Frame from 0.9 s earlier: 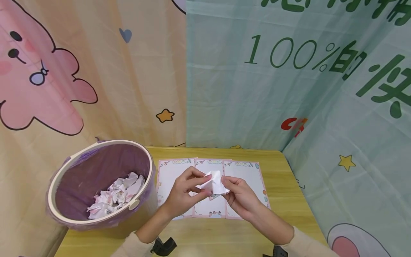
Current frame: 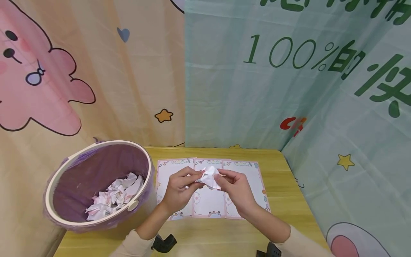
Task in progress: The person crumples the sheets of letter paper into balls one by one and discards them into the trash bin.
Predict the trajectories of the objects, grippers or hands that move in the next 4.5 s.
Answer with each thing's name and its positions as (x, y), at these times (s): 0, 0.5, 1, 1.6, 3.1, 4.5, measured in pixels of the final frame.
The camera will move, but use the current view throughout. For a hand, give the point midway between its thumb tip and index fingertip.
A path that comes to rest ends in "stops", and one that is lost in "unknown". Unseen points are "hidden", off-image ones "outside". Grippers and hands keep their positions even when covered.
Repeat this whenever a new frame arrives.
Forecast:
crumpled white paper ball: (210, 178) (208, 186) (210, 189) (205, 189) (211, 195) (211, 195)
left hand: (203, 181) (200, 188) (201, 190) (202, 189) (206, 199) (203, 199)
right hand: (211, 176) (209, 193) (210, 193) (207, 192) (210, 190) (208, 196)

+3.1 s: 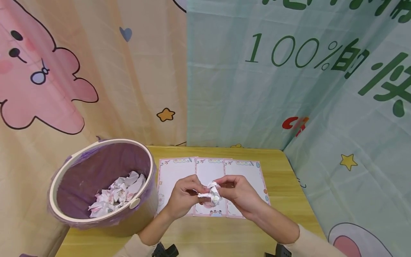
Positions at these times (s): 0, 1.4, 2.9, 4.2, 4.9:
crumpled white paper ball: (212, 193) (212, 194) (210, 188) (212, 186) (208, 185)
left hand: (207, 198) (204, 198) (211, 190) (210, 191) (205, 188)

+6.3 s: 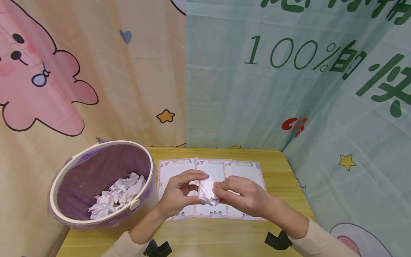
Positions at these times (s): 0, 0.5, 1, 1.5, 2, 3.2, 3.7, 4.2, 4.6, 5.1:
crumpled white paper ball: (209, 191) (208, 195) (207, 184) (208, 191) (207, 183) (210, 191) (205, 185) (200, 181) (202, 188) (206, 185)
left hand: (204, 191) (203, 196) (205, 183) (206, 188) (205, 182) (206, 196) (199, 189) (195, 185) (197, 184) (202, 187)
right hand: (213, 200) (212, 202) (211, 191) (211, 195) (212, 189) (209, 187) (205, 189) (200, 186) (201, 192) (209, 187)

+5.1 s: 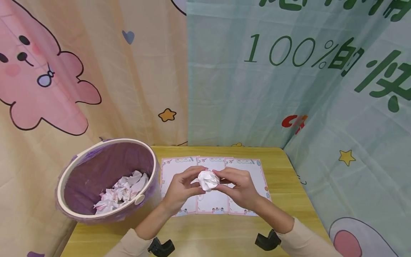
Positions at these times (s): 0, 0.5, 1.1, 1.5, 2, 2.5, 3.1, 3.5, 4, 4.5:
crumpled white paper ball: (208, 180) (207, 184) (204, 181) (209, 177) (216, 179) (219, 182) (230, 165) (224, 152) (198, 140) (173, 133)
left hand: (205, 182) (205, 188) (203, 184) (205, 179) (211, 184) (214, 188) (208, 158) (170, 145) (101, 149) (51, 182)
right hand: (212, 182) (209, 185) (207, 182) (211, 178) (215, 178) (219, 182) (230, 165) (224, 151) (198, 139) (171, 131)

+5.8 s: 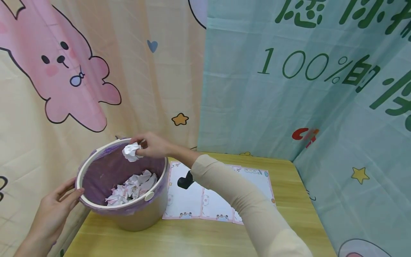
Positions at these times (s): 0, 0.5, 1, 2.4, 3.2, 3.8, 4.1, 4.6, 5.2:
crumpled white paper ball: (132, 152) (126, 181) stops
left hand: (79, 183) (79, 184) (76, 176) (171, 132) (225, 156) (235, 179) (237, 188) (239, 204) (237, 211)
right hand: (129, 149) (122, 152) (135, 150) (220, 132) (266, 145) (274, 161) (272, 171) (266, 189) (264, 194)

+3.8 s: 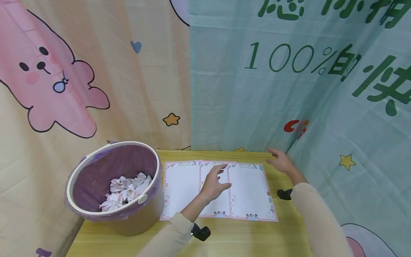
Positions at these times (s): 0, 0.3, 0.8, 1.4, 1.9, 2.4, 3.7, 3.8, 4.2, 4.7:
pink-bordered letter paper sheet: (250, 191) (250, 191) (250, 191) (248, 190) (247, 190) (248, 188) (235, 168) (234, 168) (228, 171) (223, 171)
left hand: (228, 175) (231, 184) (234, 200) (233, 207) (234, 208) (230, 198) (209, 185) (207, 186) (202, 184) (201, 175)
right hand: (266, 155) (265, 165) (261, 183) (259, 188) (259, 189) (260, 186) (260, 150) (258, 150) (252, 157) (240, 167)

